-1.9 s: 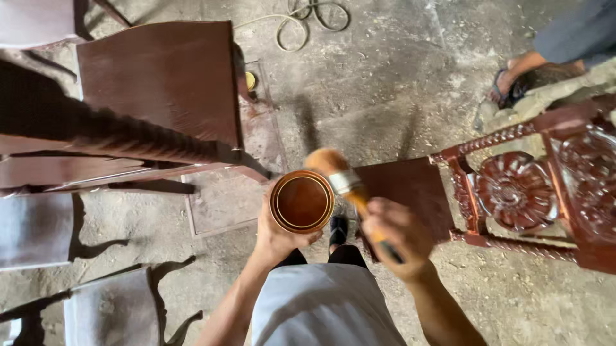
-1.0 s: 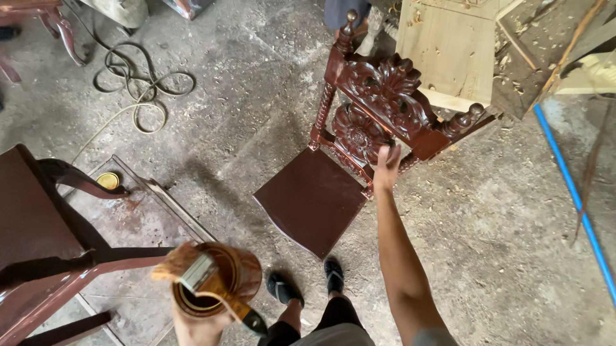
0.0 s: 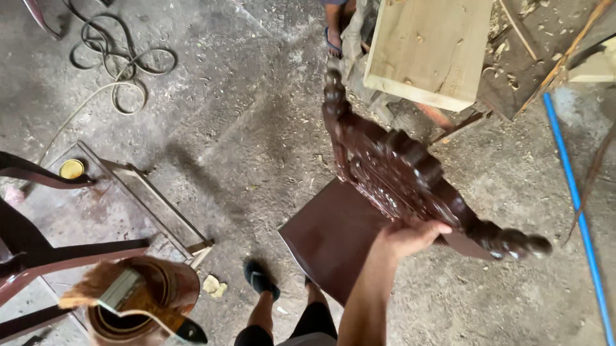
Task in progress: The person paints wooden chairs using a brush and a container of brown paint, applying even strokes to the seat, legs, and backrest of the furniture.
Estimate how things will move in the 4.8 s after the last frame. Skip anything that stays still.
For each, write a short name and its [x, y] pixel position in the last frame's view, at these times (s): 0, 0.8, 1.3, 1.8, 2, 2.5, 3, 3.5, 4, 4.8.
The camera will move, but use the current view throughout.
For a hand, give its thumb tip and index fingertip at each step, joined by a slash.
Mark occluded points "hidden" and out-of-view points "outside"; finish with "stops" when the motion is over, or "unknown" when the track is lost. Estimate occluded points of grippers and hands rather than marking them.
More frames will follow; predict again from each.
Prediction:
open can of brown paint: [142, 299] [207, 245] [225, 237] [192, 251] [185, 260] [194, 273] [143, 275] [102, 259] [115, 268] [150, 293]
orange-handled paintbrush: [135, 299] [201, 246] [220, 242] [192, 255] [186, 263] [201, 272] [160, 265] [84, 234] outside [75, 240]
brown chair with carved flower backrest: [375, 202] [437, 258] [448, 220] [464, 229] [459, 229] [384, 252] outside stops
left hand: [173, 295]/[129, 263] [234, 270]/[205, 230] [252, 271]/[218, 224] [227, 278]/[173, 239] [223, 282]/[159, 253] [231, 291]/[158, 272] [183, 282]/[109, 271] [136, 245]/[64, 274] [136, 236]/[95, 301] [169, 258]/[132, 326]
right hand: [449, 226]/[431, 205] [557, 284]/[552, 274] [510, 216]/[533, 206] [611, 221]/[599, 240] [591, 219]/[587, 236] [417, 186]/[436, 176] [221, 266]/[179, 259] [127, 229]/[97, 224] [24, 237]/[3, 240] [55, 202]/[57, 207]

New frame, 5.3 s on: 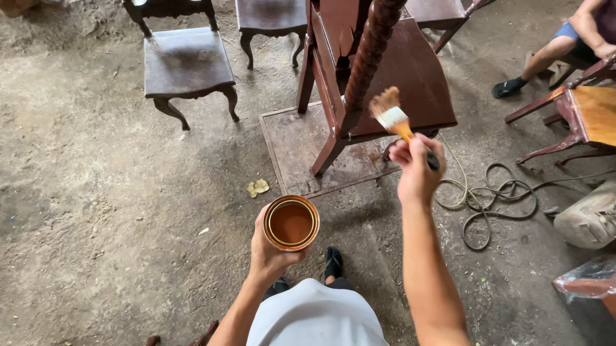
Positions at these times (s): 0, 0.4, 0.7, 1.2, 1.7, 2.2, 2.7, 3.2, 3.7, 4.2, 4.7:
open can of brown paint: [292, 223] [288, 227] [288, 228] [291, 224] [302, 220] [303, 216] [303, 216] [302, 215] [307, 217] stops
orange-handled paintbrush: [399, 128] [382, 134] [381, 128] [357, 148] [374, 135] [384, 139] [379, 123] [398, 102] [408, 110] [403, 98] [410, 82]
left hand: [309, 245]/[276, 203] [309, 252]/[272, 210] [310, 254]/[270, 210] [313, 247]/[277, 206] [319, 247]/[285, 201] [322, 243]/[287, 199] [323, 244]/[291, 200] [322, 243]/[289, 197] stops
right hand: [414, 144]/[414, 140] [398, 139]/[391, 146] [389, 139]/[384, 145] [361, 172]/[369, 168] [369, 164]/[375, 160] [382, 167]/[389, 162] [389, 157]/[399, 151] [399, 135]/[410, 131] [410, 136]/[422, 132] [416, 126]/[428, 122] [428, 115]/[442, 111]

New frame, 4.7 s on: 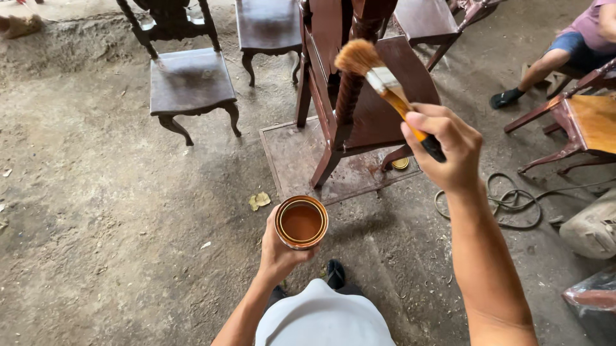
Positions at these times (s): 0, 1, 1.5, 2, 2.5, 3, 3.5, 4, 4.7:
open can of brown paint: [301, 222] [306, 220] [304, 224] [305, 225] [309, 223] [305, 223] [305, 223] [321, 225] [331, 238]
orange-handled paintbrush: [391, 92] [390, 85] [463, 66] [411, 73] [374, 146] [366, 161] [369, 152] [405, 202] [338, 225]
left hand: [317, 247]/[288, 203] [322, 247]/[294, 203] [324, 249]/[292, 205] [327, 250]/[292, 207] [330, 245]/[293, 205] [328, 246]/[287, 206] [325, 248]/[288, 208] [335, 250]/[302, 206] [341, 265]/[312, 215]
right hand: [410, 122]/[421, 118] [410, 93]/[419, 93] [492, 80]/[481, 89] [443, 91]/[436, 101] [384, 169]/[389, 166] [369, 174]/[375, 171] [373, 176]/[377, 172] [426, 196]/[425, 192] [332, 220]/[341, 218]

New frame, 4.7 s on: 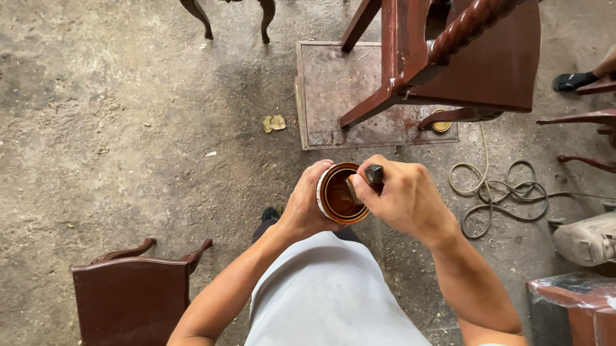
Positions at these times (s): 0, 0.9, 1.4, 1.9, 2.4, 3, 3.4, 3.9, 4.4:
open can of brown paint: [343, 193] [340, 184] [340, 172] [352, 160] [355, 164] [351, 165] [348, 162] [347, 162] [346, 167]
orange-handled paintbrush: [359, 185] [382, 183] [415, 191] [416, 185] [421, 156] [457, 115] [470, 115] [492, 120] [415, 114]
left hand: [345, 222]/[328, 163] [344, 212]/[323, 157] [350, 199]/[323, 146] [365, 187]/[338, 137] [370, 191]/[341, 140] [366, 190]/[336, 142] [367, 187]/[334, 142] [366, 189]/[334, 146] [364, 192]/[334, 148]
right hand: [354, 177]/[365, 176] [394, 166]/[397, 168] [438, 190]/[432, 182] [445, 193]/[435, 183] [433, 172]/[436, 163] [448, 131]/[454, 126] [469, 131]/[473, 129] [495, 137]/[499, 136] [425, 132]/[429, 129]

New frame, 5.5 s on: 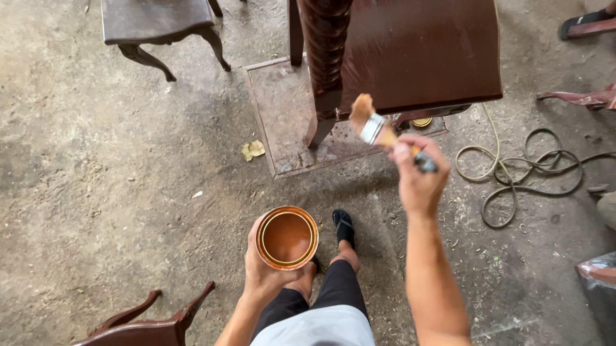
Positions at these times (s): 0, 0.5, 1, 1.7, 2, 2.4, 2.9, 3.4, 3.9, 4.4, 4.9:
open can of brown paint: [287, 238] [284, 236] [291, 228] [299, 224] [298, 226] [296, 224] [292, 222] [295, 225] [296, 223] [289, 223] [284, 226]
orange-handled paintbrush: [385, 136] [373, 128] [350, 164] [350, 154] [425, 139] [405, 133] [438, 123] [418, 140] [343, 150] [361, 138] [403, 137]
left hand: [308, 263]/[266, 215] [306, 260]/[266, 212] [313, 255]/[271, 204] [321, 251]/[280, 201] [321, 255]/[279, 202] [318, 252]/[281, 206] [316, 250]/[280, 206] [316, 249]/[280, 205] [317, 250]/[280, 202] [312, 251]/[273, 205] [310, 253]/[266, 206]
right hand: [395, 143]/[395, 139] [390, 118]/[388, 117] [367, 176]/[367, 170] [359, 166]/[362, 162] [415, 158]/[419, 158] [387, 154]/[391, 155] [425, 139]/[424, 143] [416, 154]/[420, 154] [356, 166]/[361, 165] [362, 160]/[370, 160] [407, 156]/[412, 159]

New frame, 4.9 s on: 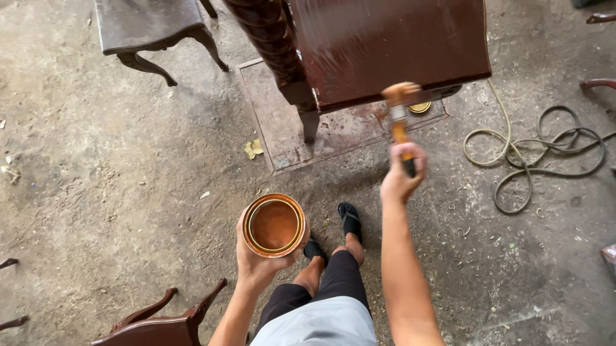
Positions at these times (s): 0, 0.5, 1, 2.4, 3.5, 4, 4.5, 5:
open can of brown paint: [274, 225] [271, 227] [272, 233] [260, 232] [273, 239] [272, 233] [276, 233] [294, 222]
orange-handled paintbrush: [399, 128] [317, 141] [336, 156] [319, 143] [308, 146] [314, 146] [340, 141] [320, 118]
left hand: [302, 251]/[256, 206] [296, 253]/[250, 211] [298, 251]/[248, 211] [289, 240]/[234, 219] [300, 246]/[247, 227] [302, 241]/[247, 222] [307, 240]/[257, 222] [325, 233]/[276, 212]
right hand: [404, 147]/[410, 150] [321, 159]/[327, 157] [341, 173]/[343, 169] [326, 162]/[321, 158] [314, 165]/[313, 162] [317, 159]/[314, 154] [350, 134]/[350, 133] [341, 111]/[334, 112]

